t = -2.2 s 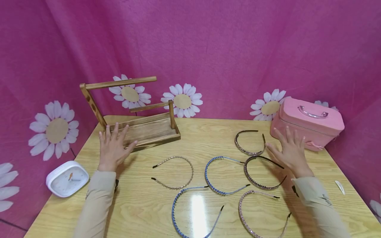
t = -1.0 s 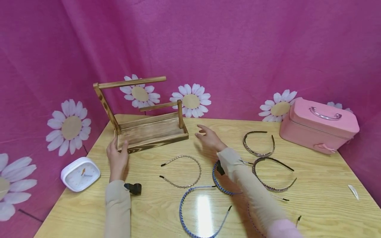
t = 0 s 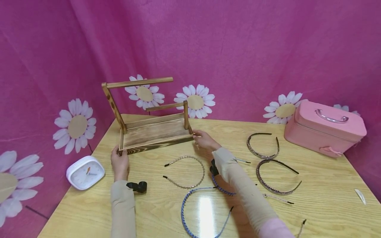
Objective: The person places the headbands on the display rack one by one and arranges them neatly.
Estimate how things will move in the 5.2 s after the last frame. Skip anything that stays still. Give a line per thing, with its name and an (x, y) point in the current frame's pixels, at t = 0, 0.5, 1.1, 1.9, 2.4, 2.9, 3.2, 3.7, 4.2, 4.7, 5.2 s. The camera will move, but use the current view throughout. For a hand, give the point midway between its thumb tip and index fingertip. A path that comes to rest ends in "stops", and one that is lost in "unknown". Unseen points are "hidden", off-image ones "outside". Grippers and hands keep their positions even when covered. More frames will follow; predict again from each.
wooden display rack: (156, 132) (168, 133) (189, 134) (203, 136) (209, 137) stops
black headband with pale beads: (252, 152) (252, 152) (252, 152) (252, 152) (252, 152) (252, 152) (252, 152) (252, 152) (250, 144) (254, 135) (266, 127)
left hand: (127, 146) (139, 144) (156, 142) (169, 141) (175, 142) stops
right hand: (194, 132) (206, 134) (226, 138) (241, 143) (247, 145) (248, 146) (253, 147) (257, 152) (258, 151) (261, 142) (265, 128)

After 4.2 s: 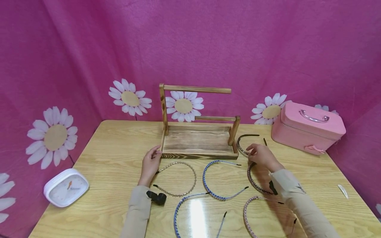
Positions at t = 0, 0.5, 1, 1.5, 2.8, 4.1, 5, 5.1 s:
black headband with pale beads: (241, 151) (244, 140) (256, 132) (255, 112) (194, 91) (169, 97) stops
right hand: (247, 152) (250, 144) (254, 130) (257, 111) (197, 85) (178, 102) (221, 155) (228, 158)

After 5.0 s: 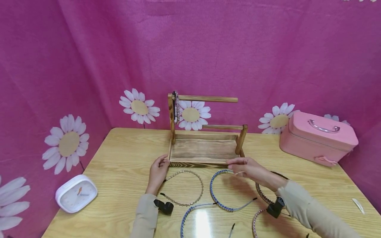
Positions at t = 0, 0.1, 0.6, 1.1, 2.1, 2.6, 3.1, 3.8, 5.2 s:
black headband with purple beads: (260, 193) (260, 193) (260, 193) (259, 189) (276, 183) (276, 158) (262, 129) (243, 105) (185, 103)
right hand: (228, 163) (235, 167) (258, 188) (260, 192) (269, 177) (273, 153) (261, 126) (243, 100) (188, 99)

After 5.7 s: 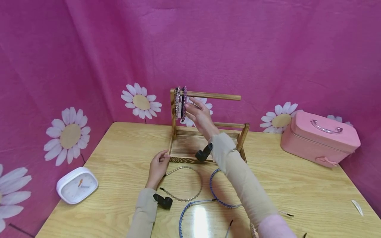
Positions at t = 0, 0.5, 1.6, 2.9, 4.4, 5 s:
light pink beaded headband: (251, 228) (251, 228) (251, 228) (261, 208) (275, 138) (264, 105)
right hand: (191, 103) (201, 131) (242, 198) (263, 207) (272, 128) (262, 102)

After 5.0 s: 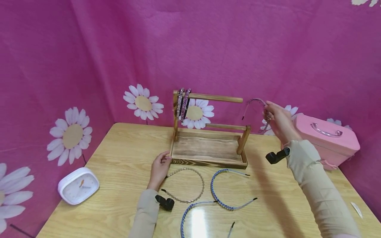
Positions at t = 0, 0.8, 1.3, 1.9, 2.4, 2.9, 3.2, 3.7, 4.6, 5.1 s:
light pink beaded headband: (266, 108) (227, 99) (200, 102) (194, 104) stops
blue beaded headband: (212, 190) (212, 190) (212, 190) (212, 190) (212, 190) (212, 190) (212, 190) (213, 190) (231, 180) (265, 164)
right hand: (264, 105) (230, 95) (205, 98) (199, 104) (203, 127) (209, 161) (214, 180) (220, 197) (236, 183) (265, 163)

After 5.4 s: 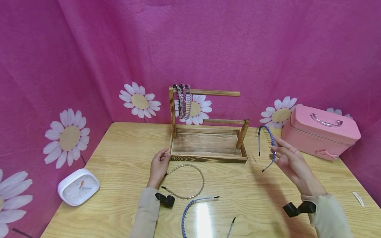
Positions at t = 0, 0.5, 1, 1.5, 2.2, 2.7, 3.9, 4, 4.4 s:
blue beaded headband: (273, 139) (267, 113) (258, 97) (236, 93) (201, 97) (195, 100) stops
right hand: (271, 141) (266, 115) (255, 101) (235, 98) (203, 100) (198, 102) (200, 189) (198, 197) (192, 228)

